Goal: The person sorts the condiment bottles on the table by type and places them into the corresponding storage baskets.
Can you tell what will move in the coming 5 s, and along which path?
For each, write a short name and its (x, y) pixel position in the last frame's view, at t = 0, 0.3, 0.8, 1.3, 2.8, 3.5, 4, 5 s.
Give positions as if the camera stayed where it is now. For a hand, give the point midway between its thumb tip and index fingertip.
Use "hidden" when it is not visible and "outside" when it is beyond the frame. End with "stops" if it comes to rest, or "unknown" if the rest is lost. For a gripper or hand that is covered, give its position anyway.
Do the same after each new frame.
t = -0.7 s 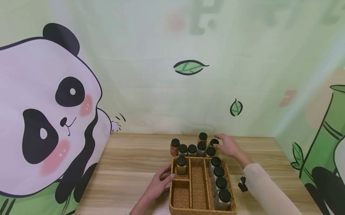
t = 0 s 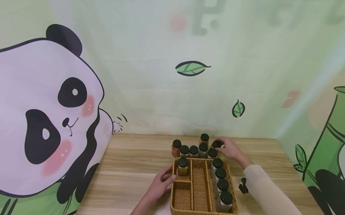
small yellow spice jar with black lid: (216, 146) (220, 143) (219, 136) (194, 159) (184, 173) stops
right hand: (210, 140) (214, 138) (213, 130) (190, 150) (179, 166) (180, 168) (183, 164) (206, 146)

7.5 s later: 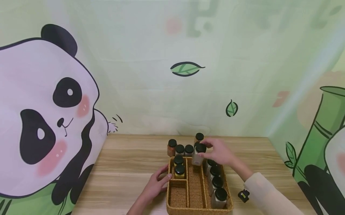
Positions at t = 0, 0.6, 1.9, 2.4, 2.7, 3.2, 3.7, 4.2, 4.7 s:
grey spice bottle with black lid: (199, 154) (194, 163) stops
grey spice bottle with black lid: (198, 148) (198, 148) (198, 148) (198, 149) (198, 149) (200, 147) (206, 139) (197, 166) (197, 173)
right hand: (194, 146) (190, 155) (194, 147) (194, 142) (193, 143) (196, 139) (201, 132) (192, 155) (192, 164)

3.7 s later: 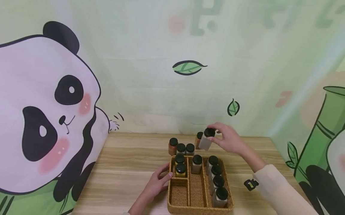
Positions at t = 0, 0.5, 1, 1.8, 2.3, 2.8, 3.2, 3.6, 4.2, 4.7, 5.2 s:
grey spice bottle with black lid: (207, 139) (198, 165) (198, 172) stops
right hand: (203, 131) (194, 154) (193, 163) (192, 166) (194, 154) (196, 131) (196, 133) (195, 134) (196, 138) (201, 133) (199, 138)

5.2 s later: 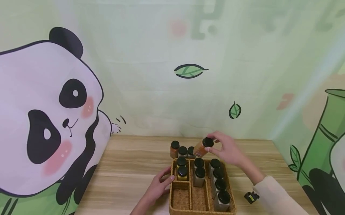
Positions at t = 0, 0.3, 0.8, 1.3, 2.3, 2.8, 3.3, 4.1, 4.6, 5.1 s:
orange spice bottle with black lid: (203, 148) (195, 163) (185, 185) (184, 190) stops
left hand: (171, 165) (171, 165) (171, 165) (171, 165) (171, 165) (171, 165) (171, 165) (169, 161) (172, 145) (174, 140)
right hand: (201, 141) (192, 152) (181, 174) (179, 181) (179, 181) (189, 173) (218, 160) (220, 165) stops

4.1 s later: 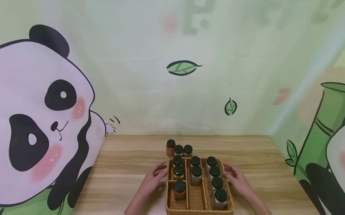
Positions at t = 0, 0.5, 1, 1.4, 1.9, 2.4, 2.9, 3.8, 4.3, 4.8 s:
red spice bottle with black lid: (170, 148) (170, 148) (171, 148) (170, 148) (166, 149) (159, 152) (170, 181) (181, 199) stops
left hand: (165, 160) (168, 144) (170, 139) (172, 140) (166, 140) (159, 143) (170, 171) (181, 192) stops

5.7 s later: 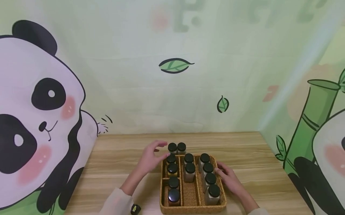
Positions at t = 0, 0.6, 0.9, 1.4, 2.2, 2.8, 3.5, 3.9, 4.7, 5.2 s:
grey spice bottle with black lid: (172, 149) (172, 149) (172, 148) (171, 148) (165, 143) (180, 159) (192, 183) stops
left hand: (168, 145) (171, 142) (172, 142) (171, 142) (165, 134) (179, 147) (193, 173) (192, 174) stops

